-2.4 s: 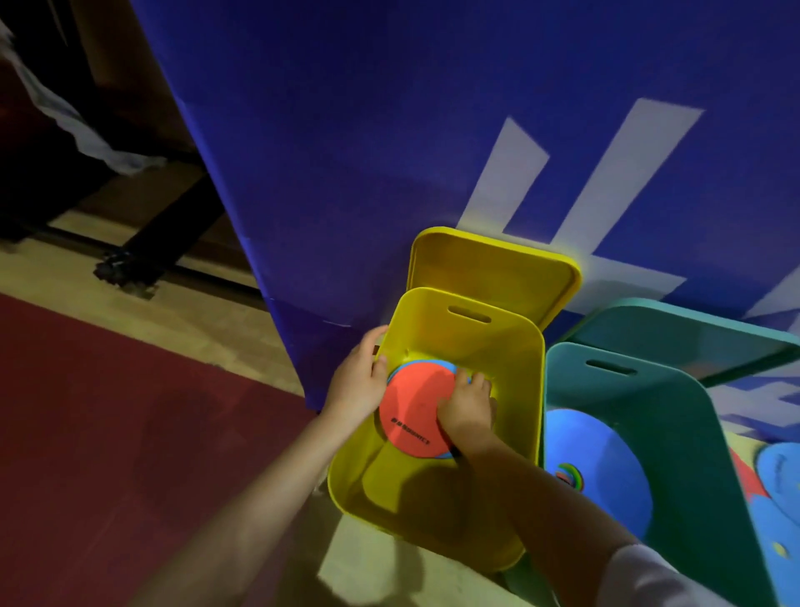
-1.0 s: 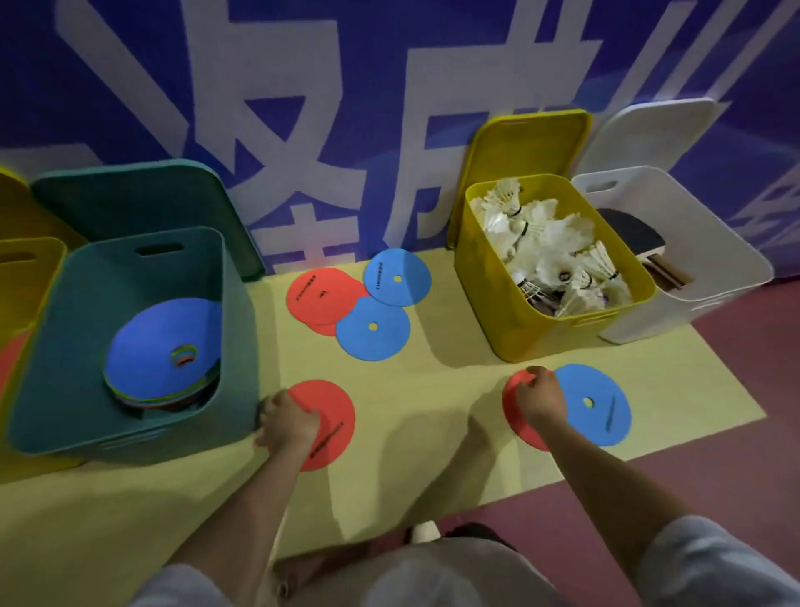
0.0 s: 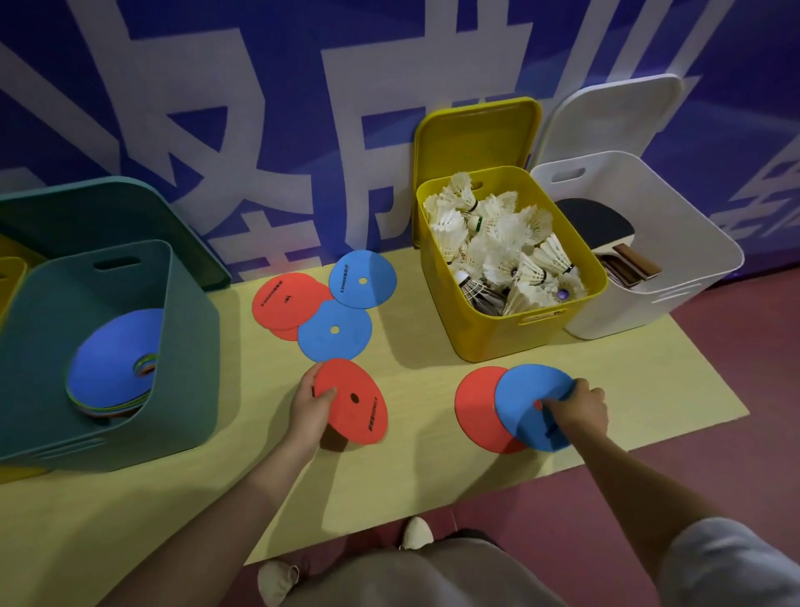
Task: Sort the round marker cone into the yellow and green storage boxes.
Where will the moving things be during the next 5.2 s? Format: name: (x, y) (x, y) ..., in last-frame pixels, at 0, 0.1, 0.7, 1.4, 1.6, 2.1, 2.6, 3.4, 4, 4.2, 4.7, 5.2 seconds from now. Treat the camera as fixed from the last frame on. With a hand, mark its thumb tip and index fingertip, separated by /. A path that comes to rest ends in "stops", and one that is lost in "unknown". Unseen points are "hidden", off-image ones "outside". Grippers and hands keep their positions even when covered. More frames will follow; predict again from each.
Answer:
red flat marker disc: (351, 400) (349, 402) (248, 326) outside outside outside outside stops
blue flat marker disc: (538, 405) (519, 407) (392, 358) (12, 325) outside outside outside outside stops
left hand: (332, 387)/(325, 362) (327, 389)/(321, 364) (215, 310)/(210, 280) outside outside outside outside outside (105, 318)/(121, 301) (224, 332)/(243, 315) (328, 346)/(305, 335) (329, 349)/(302, 333)
right hand: (542, 399)/(572, 393) (541, 395)/(551, 387) (419, 344)/(432, 325) (60, 302)/(55, 269) (25, 308)/(29, 277) (20, 270)/(21, 247) outside outside/(2, 315) (233, 323)/(234, 313) (349, 361)/(352, 351) (489, 391)/(524, 387) (489, 390)/(520, 376)

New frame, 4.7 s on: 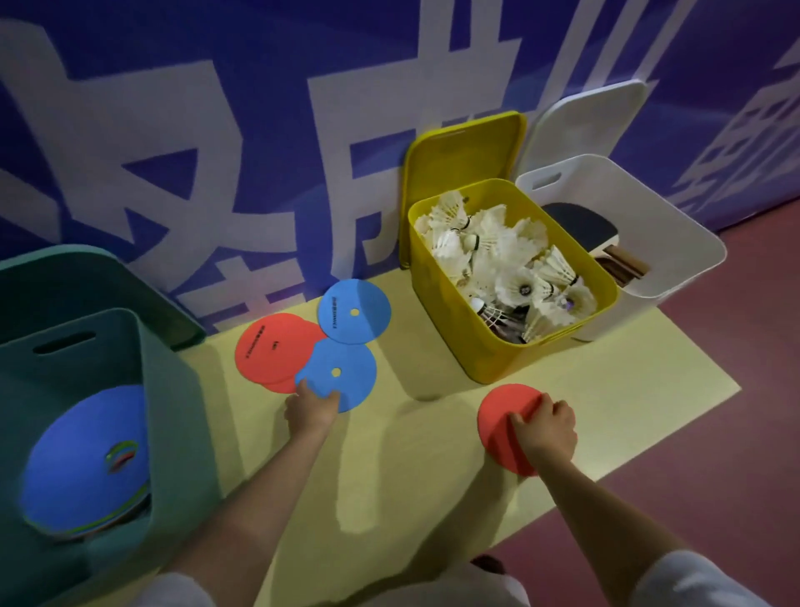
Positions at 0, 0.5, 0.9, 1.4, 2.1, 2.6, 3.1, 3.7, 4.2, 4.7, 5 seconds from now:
blue flat marker disc: (336, 373) (341, 374) (343, 406) (213, 410) outside outside outside outside hidden hidden hidden
red flat marker disc: (515, 427) (518, 426) (471, 443) (357, 425) outside outside outside outside outside stops
left hand: (336, 392)/(305, 383) (334, 394)/(300, 380) (325, 422)/(311, 397) (172, 418)/(161, 368) outside outside outside outside outside outside/(13, 376) (204, 349)/(217, 330)
right hand: (511, 411)/(543, 400) (510, 409)/(536, 389) (491, 425)/(505, 414) (391, 414)/(396, 389) (43, 433)/(50, 394) outside outside outside outside (163, 353)/(156, 339) (319, 345)/(321, 334)

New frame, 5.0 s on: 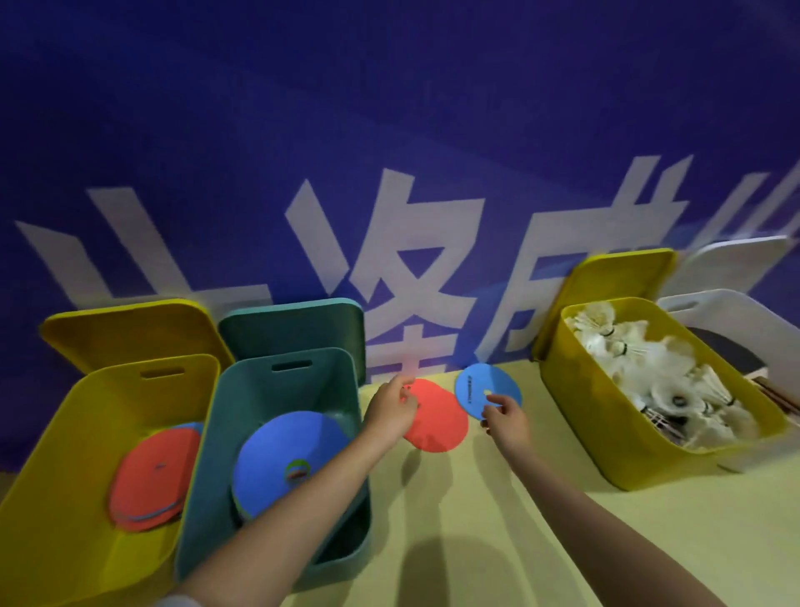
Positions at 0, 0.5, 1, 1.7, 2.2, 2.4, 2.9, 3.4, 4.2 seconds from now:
red flat marker disc: (428, 408) (428, 408) (419, 408) (443, 389) (255, 393) (138, 428) (141, 462) (112, 491) (112, 491)
blue flat marker disc: (488, 392) (488, 392) (484, 400) (497, 395) (367, 391) (287, 405) (216, 412) (133, 420) (166, 471)
left hand: (409, 393)/(415, 380) (426, 400)/(403, 392) (422, 407)/(389, 382) (425, 377)/(415, 352) (223, 388)/(219, 347) (111, 422)/(104, 380) (122, 458)/(121, 438) (38, 446)/(39, 416) (215, 421)/(223, 391)
right hand: (486, 412)/(485, 402) (511, 397)/(516, 390) (485, 397)/(513, 384) (517, 402)/(536, 382) (399, 398)/(410, 366) (322, 413)/(333, 378) (247, 408)/(258, 374) (151, 410)/(169, 374) (333, 377)/(333, 367)

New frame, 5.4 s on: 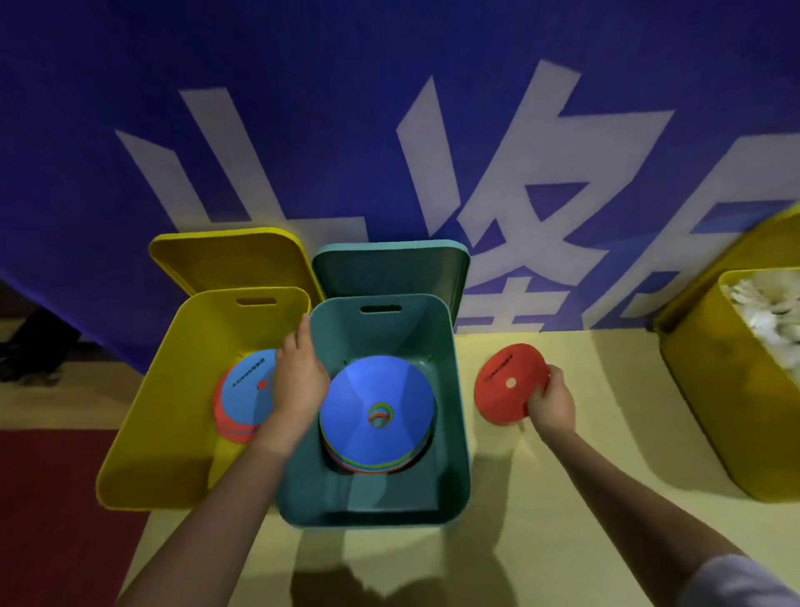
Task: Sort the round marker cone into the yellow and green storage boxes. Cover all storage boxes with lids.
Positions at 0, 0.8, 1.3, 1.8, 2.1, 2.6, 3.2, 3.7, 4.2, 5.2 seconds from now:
red flat marker disc: (510, 383) (259, 359) (268, 388) (259, 391) (259, 391) (259, 391) (259, 391) (259, 391) (259, 391) hidden
yellow box lid: (235, 263) (235, 263) (235, 263) (235, 263) (235, 263) (235, 263) (234, 265) (151, 243) (135, 317) (197, 399)
green storage box: (378, 411) (378, 411) (378, 411) (392, 420) (399, 415) stops
left hand: (308, 362)/(301, 318) (219, 359)/(217, 340) (225, 389)/(231, 382) (284, 362)/(290, 345) (315, 377)/(306, 350) (246, 315)/(242, 293) (157, 243)/(168, 245) (43, 197)/(62, 203) (24, 281)/(44, 292) (122, 422)/(125, 390)
right hand: (536, 381)/(541, 372) (286, 351)/(283, 323) (380, 325)/(381, 297) (459, 340)/(460, 327) (475, 333)/(473, 324) (394, 303)/(400, 280) (262, 241)/(290, 233) (167, 162)/(195, 167) (205, 290)/(199, 277) (246, 430)/(281, 392)

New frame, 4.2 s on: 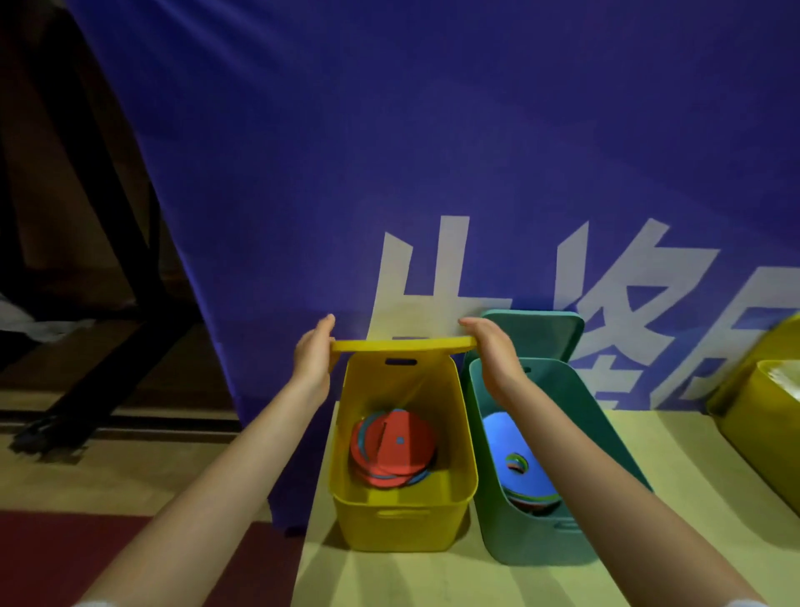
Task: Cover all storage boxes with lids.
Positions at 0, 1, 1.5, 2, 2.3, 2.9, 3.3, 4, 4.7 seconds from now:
yellow box lid: (402, 345) (398, 424) (400, 425) (402, 431) (402, 432) (402, 419) stops
green box lid: (531, 337) (531, 337) (531, 337) (531, 337) (531, 337) (531, 337) (531, 337) (524, 335) (576, 319)
left hand: (332, 317)/(335, 326) (337, 439)/(333, 416) (351, 395)/(345, 376) (356, 359)/(360, 349) (355, 355)/(356, 347) (420, 379)/(423, 369) (473, 336)/(465, 325) (489, 307)/(492, 323) (524, 281)/(520, 280)
right hand: (467, 327)/(457, 320) (446, 448)/(464, 422) (446, 399)/(456, 376) (444, 357)/(441, 351) (442, 354)/(441, 350) (498, 383)/(497, 368) (570, 344)/(576, 323) (571, 317)/(562, 325) (646, 281)/(630, 296)

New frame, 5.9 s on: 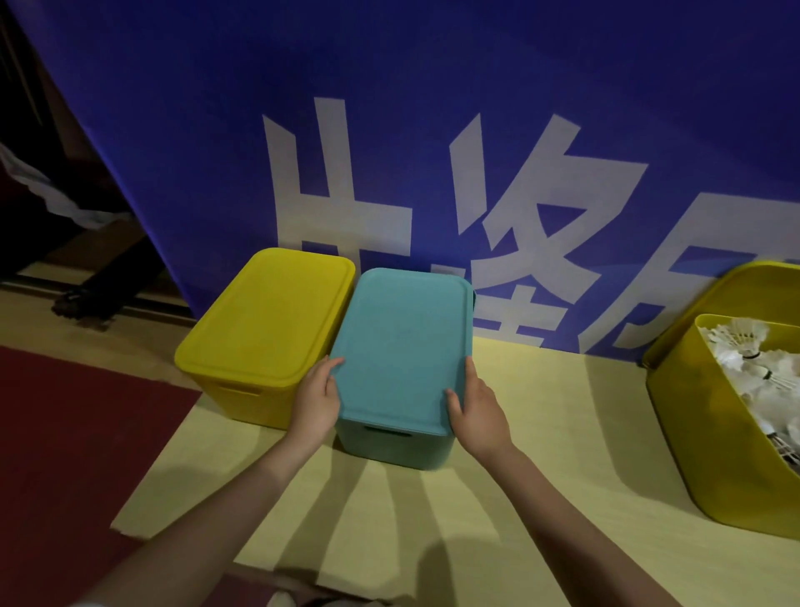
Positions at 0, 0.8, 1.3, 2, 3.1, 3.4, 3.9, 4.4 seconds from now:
green box lid: (404, 347) (405, 365) (415, 364) (416, 361) (416, 349) (415, 352) (414, 351) (406, 337)
left hand: (331, 375)/(341, 354) (377, 278)/(372, 264) (382, 272)/(389, 269) (379, 270)/(384, 267) (346, 396)/(350, 367) (342, 423)/(358, 395) (358, 377)/(355, 352) (358, 362)/(356, 343)
right hand: (447, 386)/(466, 353) (466, 298)/(469, 302) (472, 286)/(469, 290) (472, 285)/(470, 285) (433, 424)/(451, 385) (435, 439)/(446, 393) (467, 395)/(474, 370) (453, 380)/(468, 354)

